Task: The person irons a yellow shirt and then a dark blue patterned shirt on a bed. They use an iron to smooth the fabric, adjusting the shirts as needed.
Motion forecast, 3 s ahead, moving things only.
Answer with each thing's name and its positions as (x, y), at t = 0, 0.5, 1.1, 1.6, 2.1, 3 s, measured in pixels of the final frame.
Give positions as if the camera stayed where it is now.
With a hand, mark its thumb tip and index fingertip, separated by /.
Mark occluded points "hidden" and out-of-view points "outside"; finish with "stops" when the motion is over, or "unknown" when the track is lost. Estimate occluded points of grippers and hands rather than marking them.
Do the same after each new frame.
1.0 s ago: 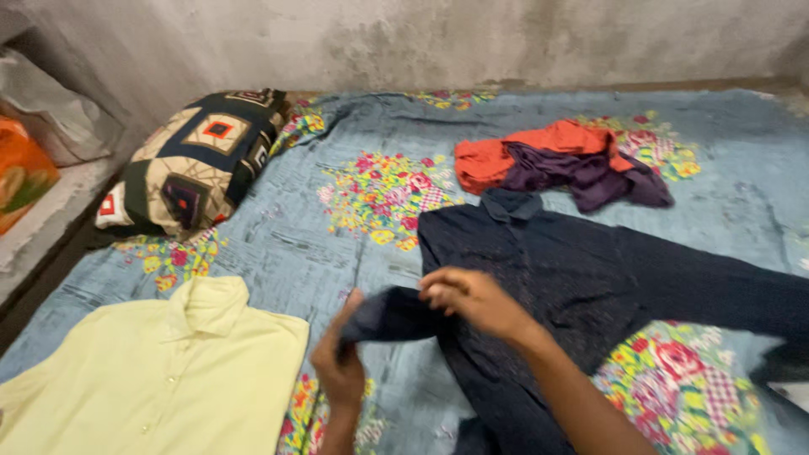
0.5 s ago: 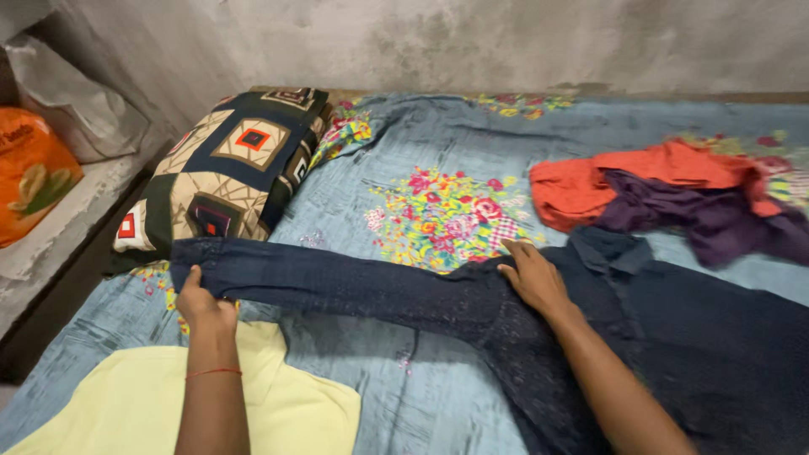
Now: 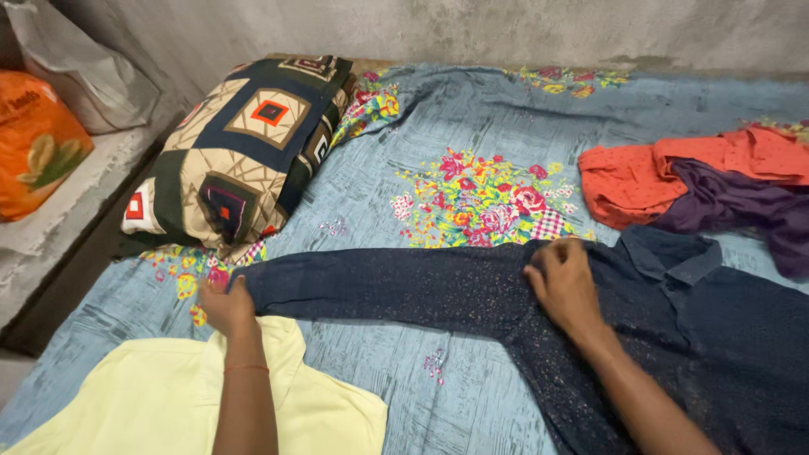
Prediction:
dark blue patterned shirt: (683, 373) (723, 449) outside outside outside outside
left hand: (239, 277)/(211, 274) (508, 421)/(500, 438) outside outside outside outside
right hand: (526, 272)/(538, 255) (562, 355)/(556, 328) outside outside outside outside

